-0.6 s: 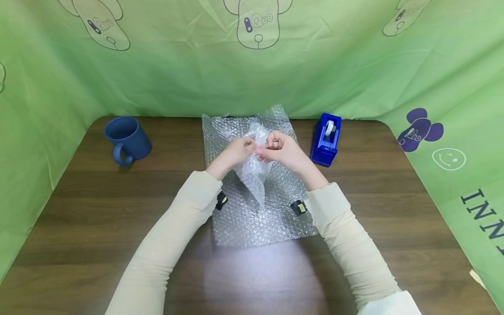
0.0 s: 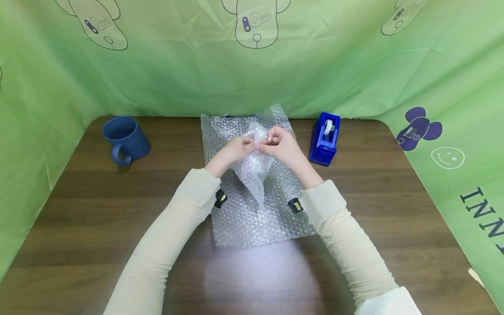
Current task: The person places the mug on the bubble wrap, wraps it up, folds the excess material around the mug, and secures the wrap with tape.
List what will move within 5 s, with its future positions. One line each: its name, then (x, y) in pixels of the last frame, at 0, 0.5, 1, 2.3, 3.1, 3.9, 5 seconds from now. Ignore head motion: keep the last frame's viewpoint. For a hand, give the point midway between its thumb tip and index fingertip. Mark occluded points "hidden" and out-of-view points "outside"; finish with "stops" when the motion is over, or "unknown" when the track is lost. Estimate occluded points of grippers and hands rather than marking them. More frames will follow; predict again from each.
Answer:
right hand: (269, 144) (269, 144) (265, 148) (276, 152) (278, 154) (263, 149) (265, 151)

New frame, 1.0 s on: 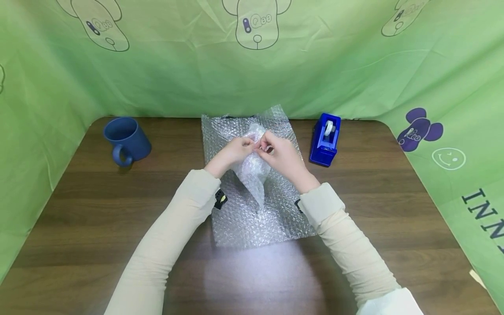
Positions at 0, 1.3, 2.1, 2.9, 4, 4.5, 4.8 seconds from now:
right hand: (265, 149) (277, 153) (278, 155) (264, 149) (265, 152) (274, 144) (271, 137)

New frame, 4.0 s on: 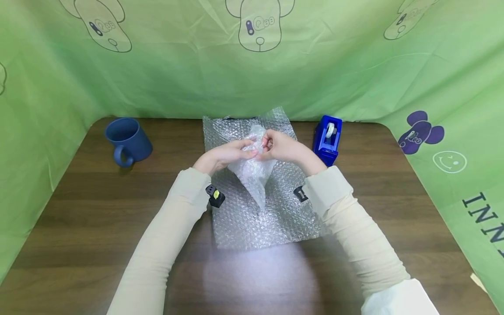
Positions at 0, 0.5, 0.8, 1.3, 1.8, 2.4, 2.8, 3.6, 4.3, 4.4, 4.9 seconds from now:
right hand: (267, 154) (276, 146) (272, 139) (271, 140) (271, 141) (271, 143) (275, 137) stops

